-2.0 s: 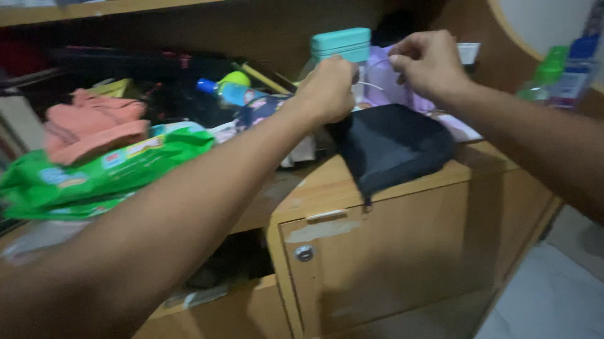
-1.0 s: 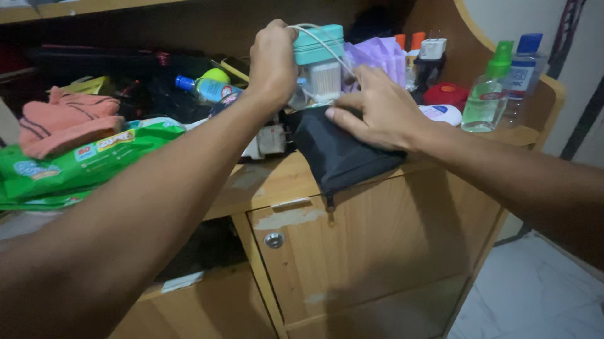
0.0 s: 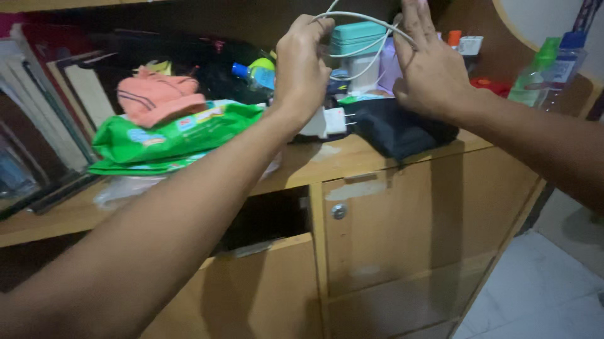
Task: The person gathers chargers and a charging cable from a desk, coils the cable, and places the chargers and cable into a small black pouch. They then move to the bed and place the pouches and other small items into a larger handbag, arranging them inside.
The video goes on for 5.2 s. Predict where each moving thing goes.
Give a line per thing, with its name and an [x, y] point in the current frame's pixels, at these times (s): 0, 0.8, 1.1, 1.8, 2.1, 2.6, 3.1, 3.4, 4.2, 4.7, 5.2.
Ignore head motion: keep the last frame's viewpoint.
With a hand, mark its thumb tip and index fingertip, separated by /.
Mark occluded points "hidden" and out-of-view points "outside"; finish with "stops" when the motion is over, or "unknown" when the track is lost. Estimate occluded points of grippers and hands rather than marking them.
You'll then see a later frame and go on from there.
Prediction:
white charging cable: [359, 28] [319, 75] [343, 97] [386, 132] [380, 183] [402, 203] [402, 199] [395, 198] [379, 231] [398, 134] [382, 217]
left hand: [316, 52]/[331, 20] [273, 115]/[289, 91] [297, 130]/[314, 102] [317, 122]/[317, 110] [332, 139]/[338, 128] [377, 149]/[378, 156] [360, 169]/[367, 175] [349, 171]/[355, 156] [394, 166]/[390, 164] [378, 164]/[383, 182] [379, 207]/[397, 178]
right hand: [403, 84]/[397, 23] [349, 121]/[346, 94] [368, 160]/[376, 136] [440, 206]/[441, 187] [459, 165]/[455, 148] [440, 143]/[429, 146] [476, 139]/[468, 148] [466, 151]/[460, 161] [427, 162]/[423, 184] [481, 132]/[466, 146] [410, 217]/[390, 206]

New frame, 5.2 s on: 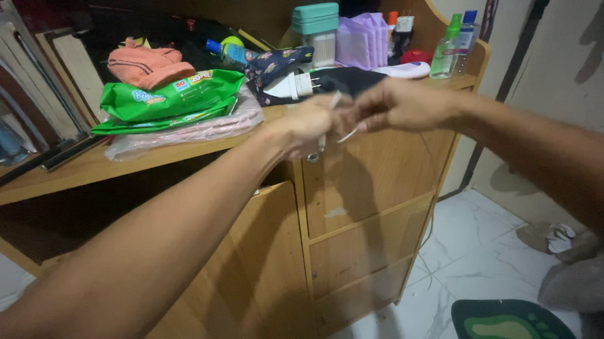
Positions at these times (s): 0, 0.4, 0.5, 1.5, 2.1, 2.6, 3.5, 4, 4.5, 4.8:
white charging cable: [345, 137] [334, 109] [332, 102] [328, 132] [330, 123] [318, 116] [313, 116] [323, 150] [324, 144] [350, 117]
left hand: [343, 129]/[354, 109] [329, 65]/[366, 86] [322, 61]/[358, 70] [332, 88]/[346, 113] [341, 71]/[358, 99] [313, 69]/[345, 85] [312, 72]/[340, 83] [328, 102]/[347, 149] [342, 97]/[357, 132] [345, 85]/[348, 112]
right hand: [364, 130]/[350, 126] [366, 111]/[358, 111] [353, 127]/[347, 132] [351, 143]/[330, 137] [350, 149]/[341, 146] [347, 122]/[345, 135] [345, 151]/[346, 155] [349, 147]/[345, 138] [340, 99]/[359, 127] [346, 85]/[346, 109]

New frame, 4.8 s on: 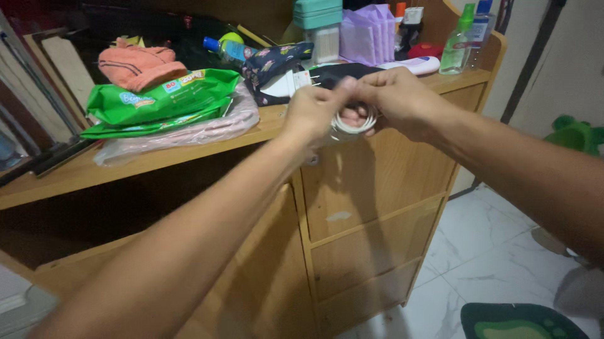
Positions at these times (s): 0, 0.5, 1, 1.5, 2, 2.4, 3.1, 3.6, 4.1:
white charging cable: [354, 118] [353, 99] [326, 97] [321, 71] [311, 60] [310, 56] [324, 46] [326, 45] [328, 54]
left hand: [349, 84]/[353, 112] [331, 86]/[335, 77] [322, 92]/[318, 80] [317, 65]/[308, 47] [309, 51]/[302, 43] [308, 60]/[297, 38] [322, 38]/[321, 36] [319, 42]/[314, 27] [329, 29]/[313, 20]
right hand: [350, 84]/[349, 110] [352, 70]/[345, 80] [339, 76]/[330, 85] [323, 49]/[317, 58] [311, 40]/[309, 50] [316, 35]/[315, 50] [337, 23]/[326, 24] [333, 15]/[319, 27] [325, 31]/[317, 39]

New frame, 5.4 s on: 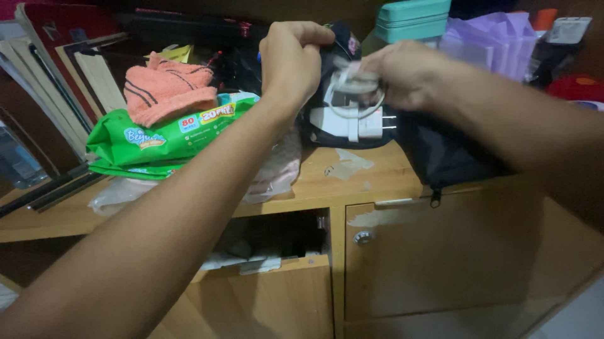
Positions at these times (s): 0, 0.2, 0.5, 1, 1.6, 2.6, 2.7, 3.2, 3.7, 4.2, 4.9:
navy floral pouch: [335, 66] [339, 67] [349, 77] [355, 79] [363, 82] [361, 96] [365, 99] [368, 99] [367, 97] [371, 103] [345, 103]
left hand: [314, 42]/[331, 32] [336, 56]/[338, 33] [353, 91]/[362, 56] [348, 86]/[358, 68] [363, 128]/[359, 97] [360, 145]/[366, 85] [362, 146]/[363, 91] [365, 145]/[379, 70] [368, 136]/[375, 76] [399, 127]/[387, 79] [386, 107]/[384, 96]
right hand: [359, 62]/[352, 73] [342, 73]/[340, 70] [355, 71]/[351, 68] [365, 74]/[363, 71] [392, 145]/[376, 109] [373, 82]/[360, 76] [374, 83]/[359, 82] [379, 85]/[370, 88] [396, 91]/[392, 83] [393, 108]/[387, 91] [404, 97]/[400, 85]

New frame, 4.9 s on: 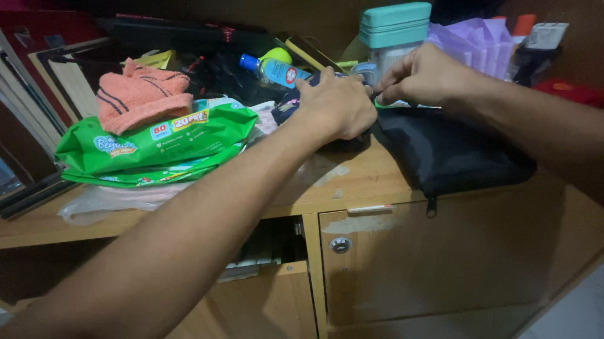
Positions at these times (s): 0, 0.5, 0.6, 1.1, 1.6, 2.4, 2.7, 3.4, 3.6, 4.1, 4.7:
navy floral pouch: [326, 108] [338, 117] [340, 117] [340, 119] [329, 117] [343, 108] [338, 101] [337, 95] [335, 93] [333, 91] [339, 98]
left hand: [363, 112]/[362, 101] [370, 123]/[373, 92] [374, 123]/[375, 77] [372, 126]/[366, 81] [366, 132]/[371, 95] [338, 118]/[353, 81] [337, 125]/[353, 69] [321, 133]/[301, 88] [321, 126]/[297, 78] [370, 129]/[337, 127] [336, 106]/[329, 107]
right hand: [383, 101]/[379, 89] [386, 101]/[382, 98] [383, 100]/[383, 97] [379, 106]/[378, 101] [377, 112]/[372, 105] [378, 108]/[373, 103] [356, 116]/[351, 113] [367, 105]/[369, 100] [353, 114]/[353, 108] [357, 105]/[357, 111] [352, 105]/[358, 99]

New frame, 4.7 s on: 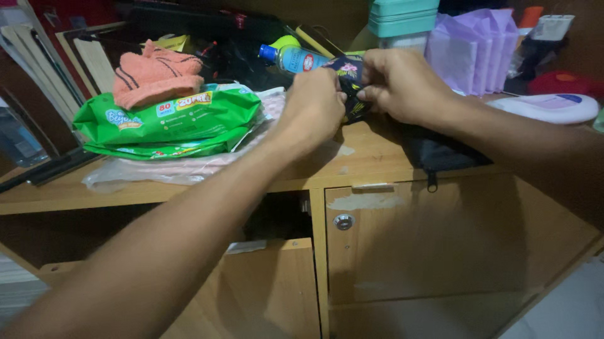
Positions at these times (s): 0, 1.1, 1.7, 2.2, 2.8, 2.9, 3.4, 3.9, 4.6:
navy floral pouch: [347, 85] [345, 80] [346, 86] [346, 91] [367, 65] [365, 58] [313, 80] [309, 71] [342, 72]
black zipper pouch: [444, 146] [444, 146] [444, 146] [466, 125] [437, 118] [421, 111] [377, 103] [369, 92] [362, 98]
left hand: [344, 92]/[337, 94] [336, 93]/[320, 100] [311, 104]/[296, 67] [374, 116]/[381, 55] [365, 56]/[357, 22] [355, 44]/[340, 16] [293, 40]/[275, 36] [363, 76]/[256, 49] [371, 70]/[310, 41]
right hand: [360, 92]/[366, 86] [362, 104]/[363, 83] [383, 90]/[392, 81] [444, 96]/[473, 66] [428, 101]/[465, 58] [423, 83]/[453, 41] [345, 73]/[367, 33] [334, 127]/[354, 38] [377, 104]/[398, 55]

